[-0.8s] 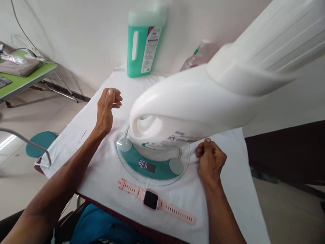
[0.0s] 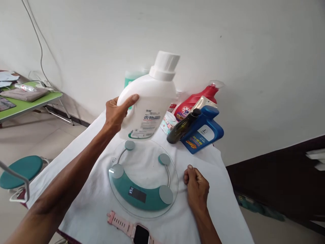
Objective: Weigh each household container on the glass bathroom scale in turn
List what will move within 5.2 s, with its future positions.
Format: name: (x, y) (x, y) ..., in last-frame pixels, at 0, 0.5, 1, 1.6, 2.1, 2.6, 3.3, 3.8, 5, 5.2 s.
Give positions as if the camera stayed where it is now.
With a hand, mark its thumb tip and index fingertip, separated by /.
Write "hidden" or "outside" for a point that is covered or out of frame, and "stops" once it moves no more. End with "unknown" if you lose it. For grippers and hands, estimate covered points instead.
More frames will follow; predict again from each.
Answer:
white detergent jug: (147, 103) (133, 100) (139, 90) stops
dark olive pump bottle: (182, 127) (182, 127) (182, 127) (182, 127) (185, 127) (175, 129) (157, 151) stops
left hand: (140, 95)/(123, 111) (129, 92)/(123, 101) (136, 87)/(130, 92) (155, 92)/(138, 76) (203, 120)/(190, 122) (200, 119)/(184, 120) (175, 148)/(163, 146) (137, 126)/(136, 133) (123, 132)/(120, 139) (123, 133)/(120, 140)

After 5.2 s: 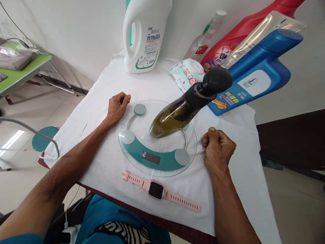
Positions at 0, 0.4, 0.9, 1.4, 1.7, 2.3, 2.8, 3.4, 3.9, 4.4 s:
dark olive pump bottle: (181, 110) (181, 110) (169, 88) (137, 57) (136, 51) stops
pack of wet wipes: (187, 73) (187, 73) (187, 73) (187, 73) (187, 73) (187, 73) (185, 76) (180, 104) (163, 124) (167, 126)
left hand: (130, 95)/(127, 104) (155, 104)/(147, 84) (175, 112)/(165, 95) (142, 73)/(134, 62) (144, 69)/(133, 49) (138, 88)/(134, 93) (138, 88)/(136, 98) (136, 92)/(135, 100) (136, 95)/(135, 100) (135, 95)/(136, 100)
right hand: (211, 127)/(205, 139) (211, 126)/(205, 139) (214, 124)/(206, 139) (215, 123)/(206, 138) (216, 123)/(206, 138) (189, 91)/(202, 83) (177, 79)/(197, 66) (174, 113)/(192, 96) (158, 140)/(176, 107) (227, 124)/(210, 132)

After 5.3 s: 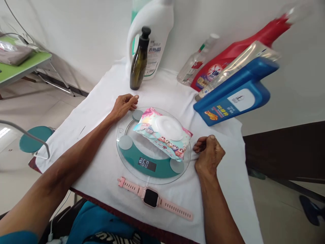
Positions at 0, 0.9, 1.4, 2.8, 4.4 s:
pack of wet wipes: (164, 133) (170, 132) (113, 84) (121, 84) (121, 84)
blue shampoo bottle: (235, 95) (235, 95) (235, 95) hidden (185, 117)
left hand: (139, 96)/(136, 103) (161, 142)/(166, 119) (112, 96)/(100, 80) (116, 102)/(113, 92) (117, 102)/(114, 94)

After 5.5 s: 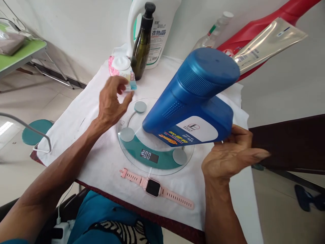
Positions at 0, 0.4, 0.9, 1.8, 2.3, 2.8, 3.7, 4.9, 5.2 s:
blue shampoo bottle: (190, 105) (187, 114) (189, 111) (164, 51) stops
gold squeeze tube: (267, 44) (267, 44) (267, 44) (267, 44) (267, 44) (251, 55) (196, 93) (222, 87) (222, 87)
left hand: (132, 95)/(129, 87) (144, 114)/(145, 108) (143, 110)/(140, 97) (144, 108)/(142, 101) (145, 108)/(142, 101) (144, 109)/(142, 103) stops
right hand: (263, 145)/(222, 128) (175, 134)/(190, 122) (183, 116)/(199, 98) (161, 53)/(171, 54) (241, 60)/(278, 53) unknown

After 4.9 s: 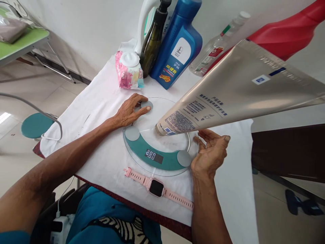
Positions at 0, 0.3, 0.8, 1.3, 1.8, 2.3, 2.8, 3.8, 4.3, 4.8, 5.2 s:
gold squeeze tube: (234, 91) (234, 91) (222, 103) (189, 28) (166, 42) (169, 37) stops
red OMO detergent jug: (282, 37) (282, 37) (282, 37) (282, 37) (282, 37) (282, 37) (259, 46) (316, 100) (218, 100) (222, 109) (222, 109)
left hand: (151, 107)/(148, 103) (151, 107)/(148, 103) (150, 107)/(147, 103) (148, 107)/(147, 104) (148, 106)/(147, 103) (149, 106)/(148, 102) (151, 104)/(150, 100) (149, 106)/(148, 103) (144, 105)/(148, 104) stops
right hand: (233, 134)/(204, 131) (233, 137)/(208, 130) (186, 113)/(189, 114) (173, 33)/(178, 42) (152, 53)/(158, 56) (252, 68)/(282, 67) (258, 55)/(272, 58) outside (251, 112)/(241, 149) (223, 133)/(223, 154) (220, 167)/(196, 179)

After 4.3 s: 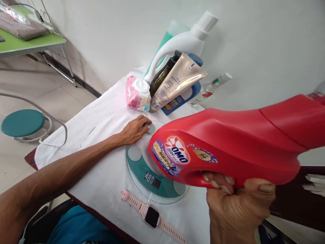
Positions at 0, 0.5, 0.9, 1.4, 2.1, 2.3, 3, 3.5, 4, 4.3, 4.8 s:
red OMO detergent jug: (223, 146) (223, 151) (223, 151) (223, 151) (223, 151) (223, 151) (215, 152) (236, 107) (138, 77) (134, 84) (139, 84)
left hand: (149, 127)/(152, 126) (151, 127)/(152, 126) (151, 127)/(152, 126) (151, 128)/(152, 125) (152, 127)/(153, 122) (152, 127)/(153, 123) (150, 128)/(151, 123) (149, 127)/(153, 125) (140, 159)/(130, 135) (132, 145)/(119, 122) (135, 129)/(119, 112)
right hand: (252, 165)/(237, 189) (223, 171)/(219, 189) (218, 202)/(194, 211) (213, 189)/(189, 200) (214, 183)/(206, 181) (203, 177)/(195, 177) (242, 178)/(227, 192) unknown

